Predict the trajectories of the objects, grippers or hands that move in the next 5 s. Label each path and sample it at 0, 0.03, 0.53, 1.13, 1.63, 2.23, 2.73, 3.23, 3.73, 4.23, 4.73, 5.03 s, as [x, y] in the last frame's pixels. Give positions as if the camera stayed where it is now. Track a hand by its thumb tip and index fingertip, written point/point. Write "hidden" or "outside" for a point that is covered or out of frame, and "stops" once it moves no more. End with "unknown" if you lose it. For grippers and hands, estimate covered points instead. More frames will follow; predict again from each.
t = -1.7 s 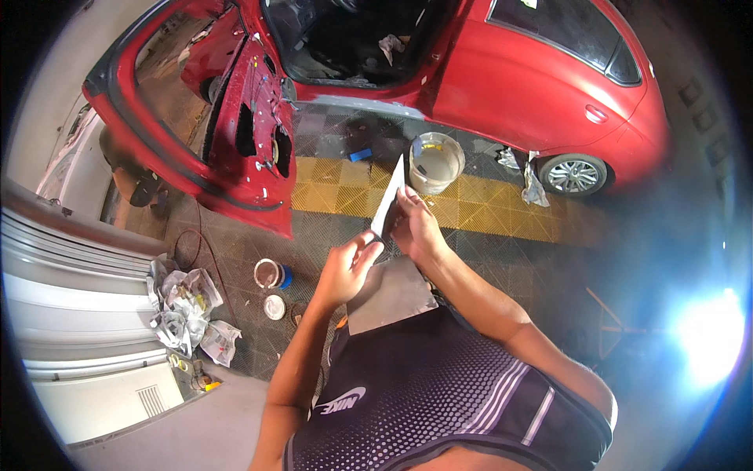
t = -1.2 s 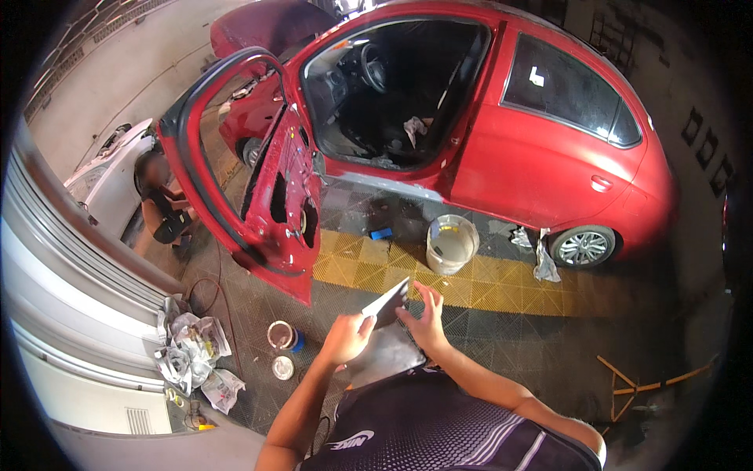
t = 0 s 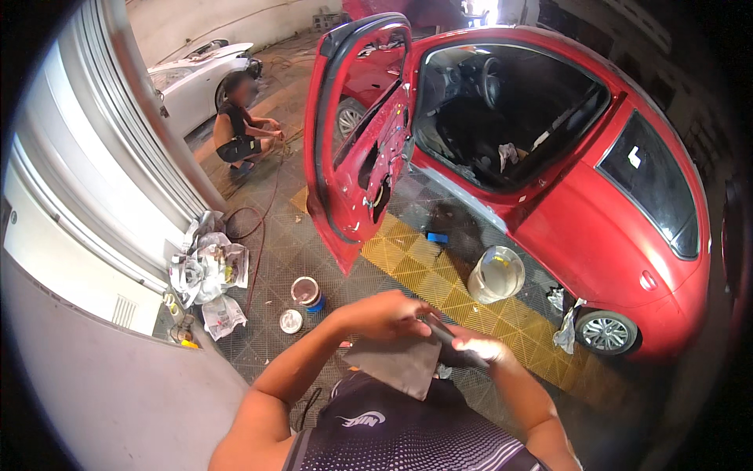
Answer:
metal putty spreader plate: [447, 336] [450, 335] [466, 299] [462, 336] [472, 297] [442, 314] [364, 293] [362, 279] [376, 341] [420, 288] [426, 335] [436, 296]
metal putty spreader plate: [397, 363] [397, 356] [478, 350] [462, 292] [391, 350] [391, 353] [346, 343] [346, 330] [343, 373] [336, 315] [352, 303] [376, 331]
left hand: [419, 333]/[424, 319] [420, 326]/[423, 311] [457, 362]/[486, 336] [456, 302]/[455, 278] [415, 310]/[413, 292] [412, 321]/[406, 321] [344, 305]/[342, 312] [341, 291]/[344, 303] [369, 339]/[379, 335] [319, 295]/[325, 295] [334, 293]/[338, 294] [361, 316]/[360, 324]
right hand: [462, 336]/[423, 318] [457, 334]/[425, 318] [481, 278]/[447, 279] [483, 305]/[455, 296] [490, 288]/[475, 288] [426, 316]/[428, 307] [463, 422]/[469, 422] [460, 348]/[452, 353] [413, 314]/[398, 325] [433, 278]/[430, 276] [387, 314]/[384, 325] [394, 266]/[393, 284]

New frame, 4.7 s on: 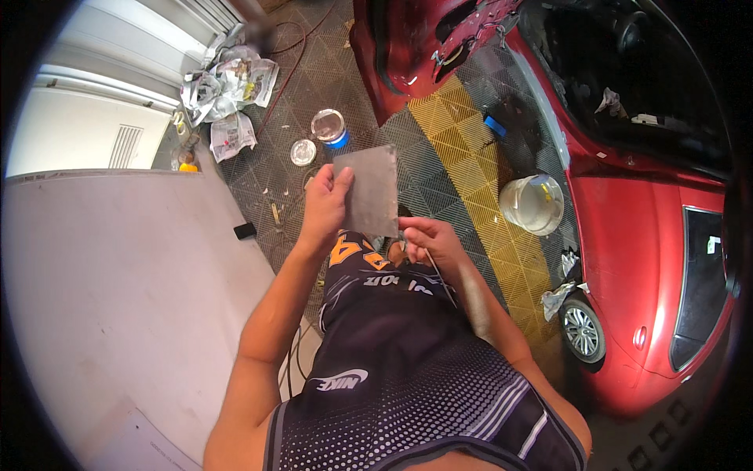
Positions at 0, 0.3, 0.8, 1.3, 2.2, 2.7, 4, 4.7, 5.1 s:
metal putty spreader plate: [438, 271] [471, 228] [391, 255] [403, 277] [390, 281] [417, 271] [460, 236] [392, 189] [392, 172]
metal putty spreader plate: [368, 191] [384, 234] [359, 206] [360, 221] [336, 126] [332, 135] [424, 173] [371, 157] [368, 148]
left hand: [350, 171]/[356, 171] [374, 209]/[368, 217] [349, 185]/[341, 188] [358, 196]/[358, 186] [307, 106]/[307, 119] [312, 146]/[309, 139] [333, 222]/[339, 223] [323, 152]/[306, 144] [317, 127]/[309, 123]
right hand: [405, 225]/[397, 232] [440, 165]/[429, 183] [375, 194]/[374, 210] [424, 211]/[409, 209] [368, 223]/[367, 235] [405, 206]/[400, 212] [464, 173]/[453, 178] [384, 153]/[377, 153] [376, 146]/[369, 147]

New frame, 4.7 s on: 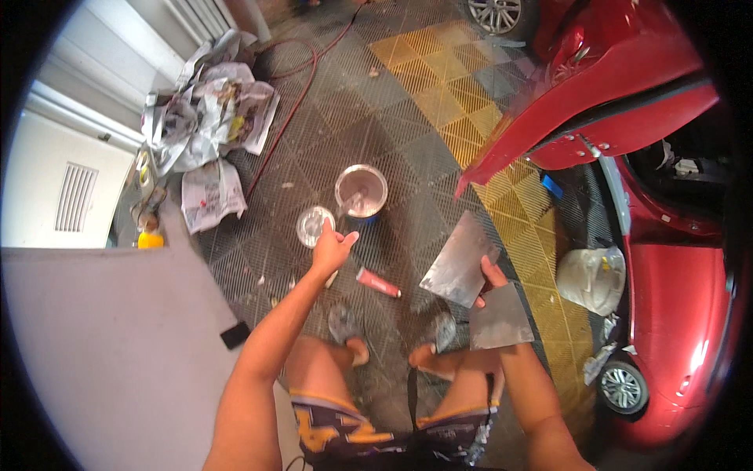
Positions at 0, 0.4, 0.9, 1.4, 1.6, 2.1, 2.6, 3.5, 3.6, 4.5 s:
metal putty spreader plate: [500, 318] [469, 272] [461, 267] [446, 256] [438, 243] [431, 232] [427, 257] [453, 276] [461, 279] [468, 307]
metal putty spreader plate: [460, 261] [431, 234] [424, 227] [413, 223] [407, 208] [400, 195] [400, 230] [416, 222] [424, 225] [437, 249]
long putty-coated stir stick: [349, 205] [349, 205] [348, 202] [343, 207] [338, 205] [323, 192] [326, 198] [335, 198] stops
left hand: [356, 235]/[324, 217] [343, 192]/[328, 184] [337, 197]/[335, 204] [303, 192]/[308, 193] [287, 197]/[295, 196] [251, 205]/[260, 196] [263, 204]/[270, 198] [283, 201]/[290, 198] [287, 200]/[295, 199] [295, 201]/[302, 200]
right hand: [485, 257]/[468, 254] [447, 232]/[432, 232] [434, 227]/[428, 225] [421, 226]/[419, 222] [414, 215]/[415, 210] [410, 207]/[410, 198] [416, 236]/[415, 234] [431, 228]/[420, 238] [438, 232]/[424, 246] [448, 253]/[430, 276]

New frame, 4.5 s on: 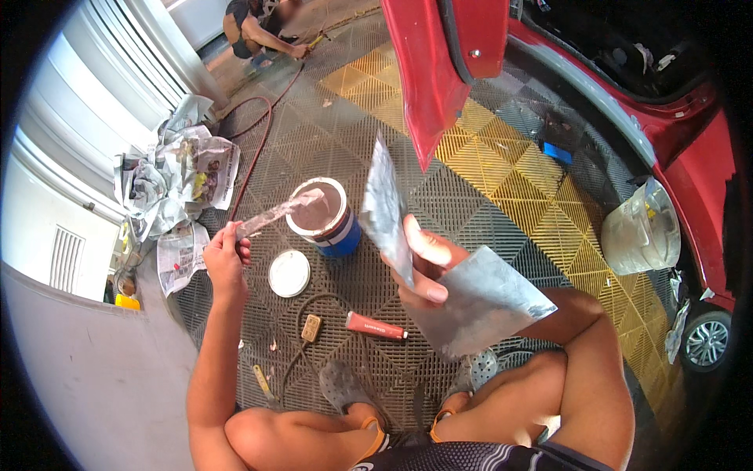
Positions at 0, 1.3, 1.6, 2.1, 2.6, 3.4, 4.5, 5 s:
metal putty spreader plate: [480, 303] [415, 238] [420, 237] [435, 248] [487, 271] [475, 292] [461, 282] [446, 297]
metal putty spreader plate: [386, 210] [364, 202] [372, 199] [383, 209] [434, 250] [422, 273] [405, 259] [381, 278]
long putty-coated stir stick: [277, 213] [267, 191] [257, 165] [266, 200] [295, 227] stops
red hardener tube: [375, 326] [375, 326] [375, 326] [375, 326] [375, 326] [369, 328] [342, 278] [336, 290]
left hand: [229, 222]/[242, 223] [176, 212]/[194, 206] [145, 207]/[168, 198] [207, 204]/[222, 203] [271, 273]/[266, 277] [391, 329]/[380, 326] [349, 284]/[353, 265] [350, 277]/[354, 280]
right hand: [410, 214]/[389, 261] [375, 199]/[374, 208] [383, 193]/[380, 204] [393, 207]/[390, 212] [443, 244]/[448, 249] [431, 266]/[434, 272] [415, 251]/[410, 257] [392, 270]/[385, 274]

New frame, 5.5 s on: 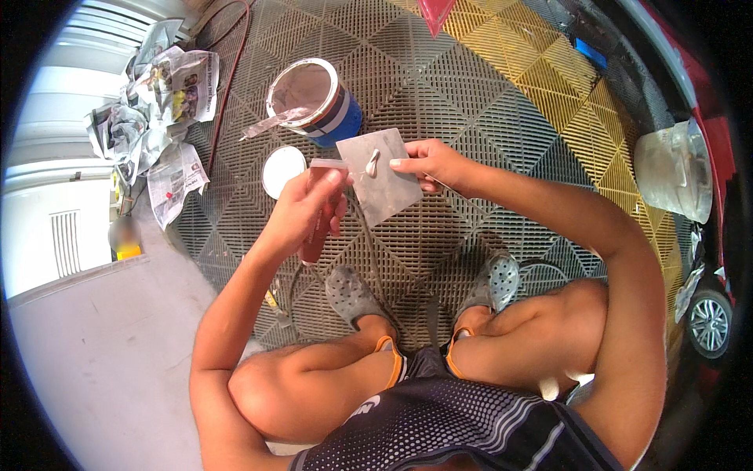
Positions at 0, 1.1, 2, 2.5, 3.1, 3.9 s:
metal putty spreader plate: [456, 198] [454, 208] [444, 214] [455, 212] [524, 219] [527, 160]
metal putty spreader plate: [380, 175] [372, 187] [365, 195] [369, 184] [460, 171] [548, 82]
red hardener tube: [320, 210] [320, 218] [326, 214] [310, 189] [270, 247] [268, 229]
left hand: [329, 167]/[342, 177] [341, 190]/[346, 192] [334, 198]/[341, 203] [314, 175]/[308, 174] [280, 236]/[258, 219] [531, 248]/[556, 147]
right hand: [390, 164]/[385, 169] [385, 174]/[381, 182] [378, 186]/[370, 189] [386, 176]/[375, 179] [476, 169]/[474, 177] [564, 95]/[551, 91]

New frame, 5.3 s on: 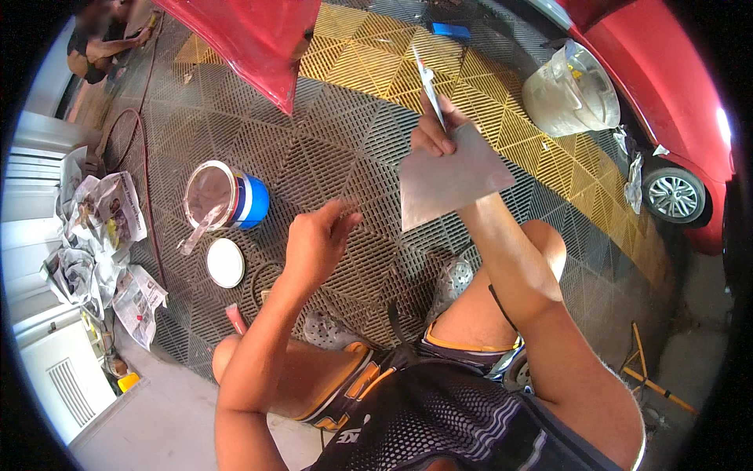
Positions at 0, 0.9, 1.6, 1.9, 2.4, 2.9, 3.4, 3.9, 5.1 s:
metal putty spreader plate: [452, 177] [305, 174] [304, 154] [348, 172] [378, 202] [328, 177] [326, 177] [348, 187] [334, 193]
metal putty spreader plate: [429, 88] [405, 136] [384, 168] [386, 190] [433, 119] [404, 153] [384, 166] [421, 125] [413, 131]
left hand: [360, 228]/[353, 206] [279, 174]/[282, 156] [296, 178]/[302, 150] [322, 203]/[358, 164] [354, 220]/[385, 201] [318, 202]/[352, 173] [327, 208]/[367, 175] [344, 214]/[377, 187] [334, 221]/[372, 198]
right hand: [444, 94]/[431, 95] [437, 108]/[422, 110] [405, 124]/[399, 126] [387, 144]/[389, 154] [457, 88]/[450, 107] [414, 125]/[393, 125] [387, 138]/[392, 131] [431, 102]/[430, 106] [436, 112]/[428, 109]

